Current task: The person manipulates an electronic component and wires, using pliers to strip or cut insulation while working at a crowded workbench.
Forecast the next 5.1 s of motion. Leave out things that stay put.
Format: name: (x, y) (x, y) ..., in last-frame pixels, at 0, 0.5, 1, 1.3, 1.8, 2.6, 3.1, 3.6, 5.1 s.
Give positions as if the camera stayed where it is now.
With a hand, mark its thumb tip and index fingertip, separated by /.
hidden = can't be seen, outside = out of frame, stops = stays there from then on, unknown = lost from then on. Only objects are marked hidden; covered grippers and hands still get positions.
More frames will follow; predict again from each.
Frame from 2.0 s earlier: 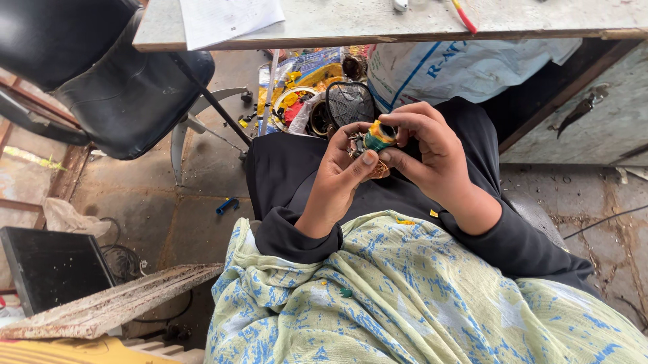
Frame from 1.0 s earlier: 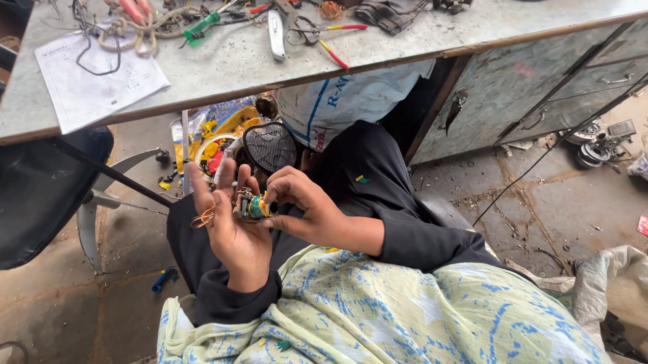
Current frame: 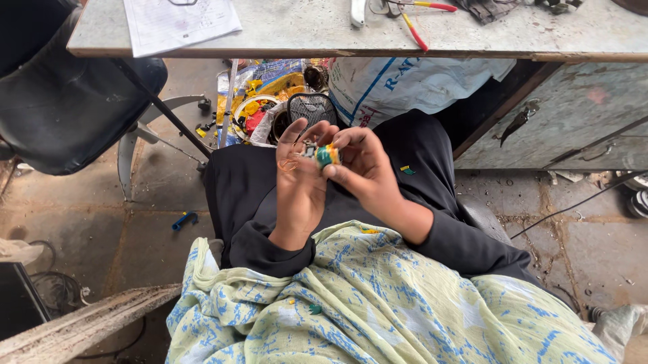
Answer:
small taped transformer with copper wires: (320, 155) (306, 154) (297, 151) (292, 148) (314, 177) (300, 193) (261, 180) (259, 195) (250, 203)
pliers with red and yellow handles: (405, 10) (400, 21) outside outside (316, 175) (311, 200) (290, 234) (269, 254) (289, 250)
left hand: (302, 155)/(301, 123) (303, 153)/(293, 135) (287, 152)/(283, 133) (278, 149)/(276, 130) (329, 173)/(326, 152) (322, 188)/(323, 175) (236, 168)/(248, 143) (223, 173)/(240, 190) (226, 217)/(242, 211)
right hand: (326, 173)/(334, 147) (395, 40)/(407, 10) outside outside (358, 172)/(348, 152) (380, 223)/(334, 161) (356, 260)/(307, 221) (335, 274)/(297, 249) (324, 272)/(318, 262)

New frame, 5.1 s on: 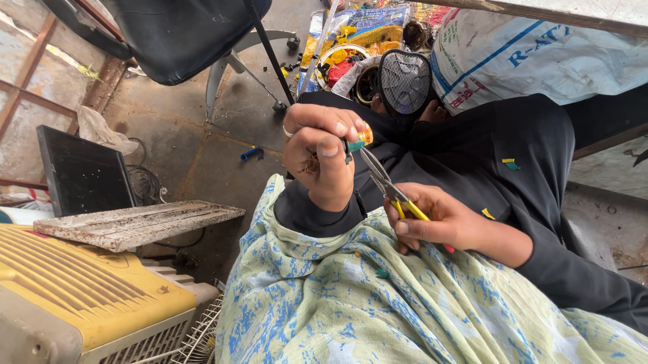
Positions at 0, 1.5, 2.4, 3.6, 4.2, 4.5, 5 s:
small taped transformer with copper wires: (355, 140) (362, 134) (381, 148) (383, 159) (385, 152) (321, 121) (372, 116)
pliers with red and yellow handles: (395, 196) (415, 191) (411, 201) (417, 208) (406, 201) (447, 152) (624, 7)
left hand: (332, 147)/(341, 147) (330, 126)/(335, 129) (353, 147)/(360, 152) (386, 165)/(372, 166) (360, 137)/(362, 149) (262, 95)/(296, 114) (358, 119)/(351, 95)
right hand: (400, 234)/(390, 223) (387, 231)/(370, 208) (389, 234)/(382, 229) (396, 236)/(384, 230) (392, 229)/(389, 227) (423, 169)/(428, 151) (601, 10)/outside

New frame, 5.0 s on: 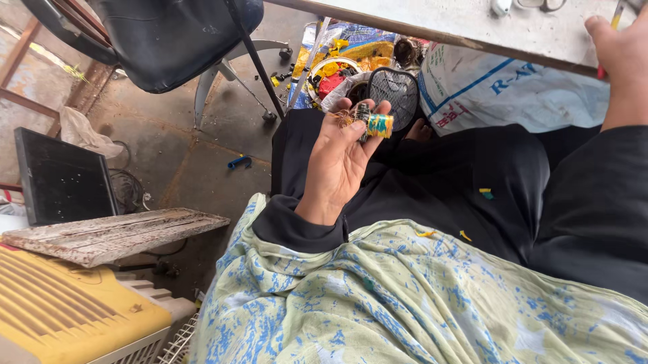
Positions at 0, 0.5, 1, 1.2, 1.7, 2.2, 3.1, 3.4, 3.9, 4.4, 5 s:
small taped transformer with copper wires: (372, 123) (357, 136) (384, 133) (399, 142) (413, 134) (450, 134) (440, 120) (446, 124) (438, 125) stops
left hand: (357, 126)/(350, 101) (325, 118)/(349, 99) (396, 147)/(380, 108) (417, 156)/(400, 114) (393, 114)/(412, 83) (466, 149)/(463, 109) (437, 120)/(436, 77) (457, 139)/(458, 92) (448, 123)/(442, 80) (445, 125)/(439, 79) (443, 135)/(435, 87)
right hand: (593, 22)/outside (480, 103)/(487, 91) (404, 148)/(404, 142) (409, 151)/(417, 146) (439, 149)/(439, 139) (455, 146)/(459, 143) (448, 155)/(455, 139) (447, 158)/(441, 140) (445, 155)/(442, 146) (441, 157)/(452, 139) (449, 155)/(459, 145)

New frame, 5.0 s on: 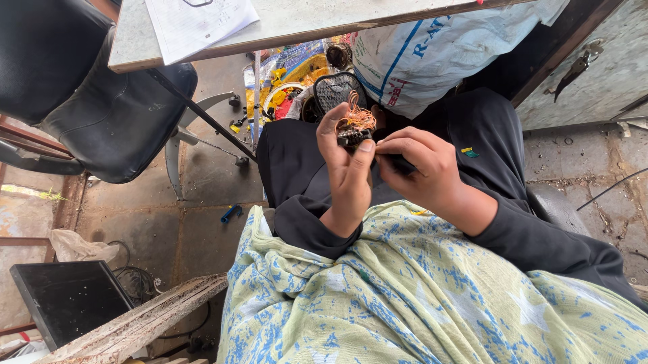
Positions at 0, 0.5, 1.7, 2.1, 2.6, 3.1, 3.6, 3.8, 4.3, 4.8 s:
small taped transformer with copper wires: (356, 132) (365, 134) (349, 135) (348, 136) (358, 138) (370, 133) (368, 134) (361, 136) (362, 135) (372, 141)
left hand: (365, 143)/(343, 107) (373, 146)/(355, 109) (354, 146)/(336, 109) (343, 138)/(329, 101) (332, 134)/(341, 105) (357, 147)/(357, 108) (357, 150)/(360, 111) (354, 154)/(354, 110) (372, 156)/(345, 114) (375, 163)/(363, 119)
right hand: (379, 158)/(380, 147) (379, 159)/(386, 148) (368, 153)/(372, 143) (373, 155)/(376, 139) (368, 180)/(343, 163) (378, 155)/(367, 138) (380, 158)/(363, 137) (379, 154)/(366, 140) (382, 155)/(382, 136) (389, 147)/(394, 145)

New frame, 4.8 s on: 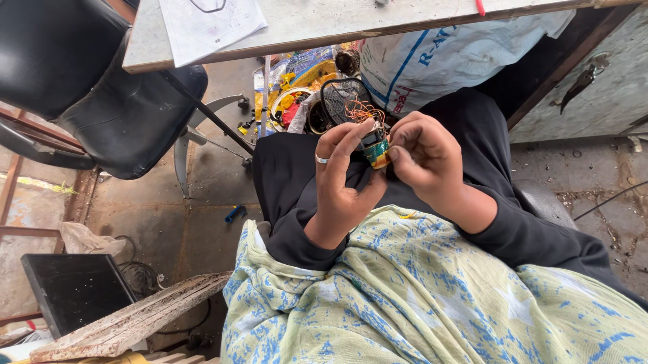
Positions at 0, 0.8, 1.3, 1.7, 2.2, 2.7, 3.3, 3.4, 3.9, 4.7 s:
small taped transformer with copper wires: (374, 144) (373, 144) (362, 144) (356, 147) (352, 166) (344, 146) (367, 149) (367, 147) (360, 160) (346, 176)
left hand: (377, 166)/(365, 122) (379, 167)/(364, 122) (361, 160)/(357, 119) (367, 157)/(364, 133) (330, 146)/(354, 145) (340, 147)/(339, 125) (379, 165)/(367, 126) (375, 162)/(362, 122) (369, 168)/(351, 144) (360, 171)/(353, 162)
right hand: (391, 150)/(396, 148) (386, 156)/(389, 147) (377, 160)/(374, 145) (377, 159)/(374, 145) (373, 175)/(365, 158) (402, 121)/(398, 118) (390, 152)/(383, 130) (386, 155)/(385, 130) (388, 160)/(377, 145) (371, 187)/(370, 178)

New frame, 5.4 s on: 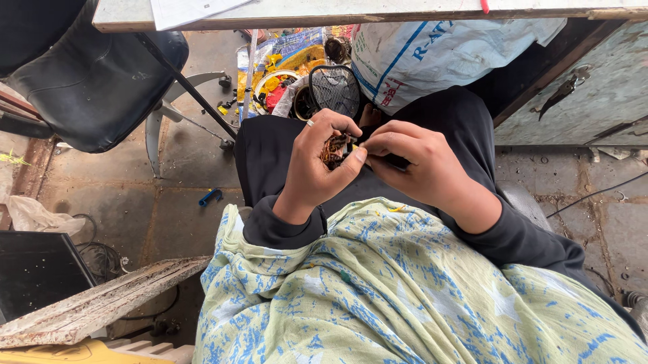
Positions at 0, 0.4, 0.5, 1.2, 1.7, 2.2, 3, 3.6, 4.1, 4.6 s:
small taped transformer with copper wires: (341, 151) (333, 154) (330, 157) (324, 155) (331, 156) (340, 153) (347, 170) (359, 133) (359, 159) (352, 149)
left hand: (360, 150)/(352, 133) (357, 150)/(351, 144) (353, 148)/(349, 145) (344, 145)/(339, 147) (352, 149)/(348, 148) (354, 143)/(352, 143) (360, 165)/(359, 163) (361, 151)/(355, 112) (354, 163)/(357, 140) (353, 152)/(352, 125)
right hand: (371, 163)/(368, 147) (355, 179)/(348, 150) (351, 179)/(346, 153) (354, 176)/(345, 156) (353, 179)/(350, 163) (368, 167)/(361, 153) (378, 164)/(377, 155) (375, 155)/(381, 138) (392, 132)/(391, 128) (378, 162)/(371, 141)

